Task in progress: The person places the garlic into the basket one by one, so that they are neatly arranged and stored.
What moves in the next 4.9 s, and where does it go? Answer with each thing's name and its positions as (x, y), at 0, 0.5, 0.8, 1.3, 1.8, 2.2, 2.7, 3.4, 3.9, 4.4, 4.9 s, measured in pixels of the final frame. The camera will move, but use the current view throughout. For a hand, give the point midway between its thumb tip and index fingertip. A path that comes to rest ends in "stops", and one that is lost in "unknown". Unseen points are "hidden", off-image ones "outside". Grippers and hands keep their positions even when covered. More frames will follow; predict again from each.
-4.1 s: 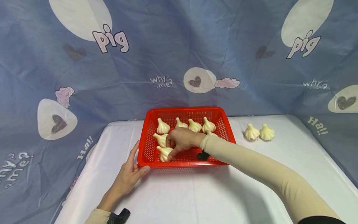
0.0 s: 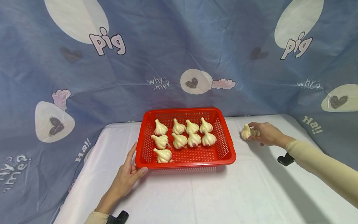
white garlic bulb: (247, 133) (247, 133) (247, 134) (247, 130) (245, 123) (239, 117) (224, 116) (197, 130) (186, 142) (182, 148) (180, 153)
right hand: (244, 133) (243, 134) (243, 136) (244, 132) (241, 125) (235, 119) (220, 118) (194, 132) (183, 144) (181, 149) (178, 154)

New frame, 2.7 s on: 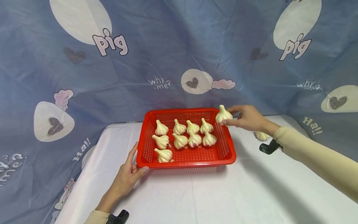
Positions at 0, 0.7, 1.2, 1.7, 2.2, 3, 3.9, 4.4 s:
white garlic bulb: (224, 116) (198, 129) (187, 141) (183, 147) (181, 152) (181, 154) stops
right hand: (221, 118) (195, 131) (184, 143) (181, 149) (178, 154) (179, 154) (181, 156) (181, 156)

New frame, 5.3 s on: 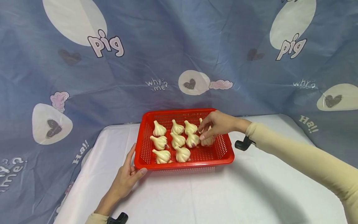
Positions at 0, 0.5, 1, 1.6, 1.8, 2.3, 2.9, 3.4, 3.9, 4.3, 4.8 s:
white garlic bulb: (260, 132) (260, 132) (260, 132) (260, 132) (259, 132) (259, 132) (251, 121) (234, 117) (216, 125) (208, 133) (201, 146)
right hand: (197, 136) (226, 127) (255, 123) (258, 132) (257, 132) (257, 133) (247, 123) (231, 120) (213, 128) (206, 134) (199, 147)

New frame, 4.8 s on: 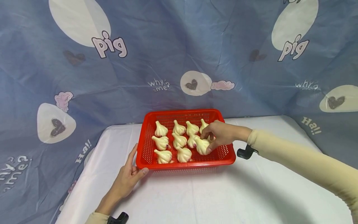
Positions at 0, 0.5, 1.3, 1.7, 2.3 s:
white garlic bulb: (202, 146) (201, 151) (199, 154) stops
right hand: (200, 147) (198, 151) (198, 155) (199, 156) (200, 156)

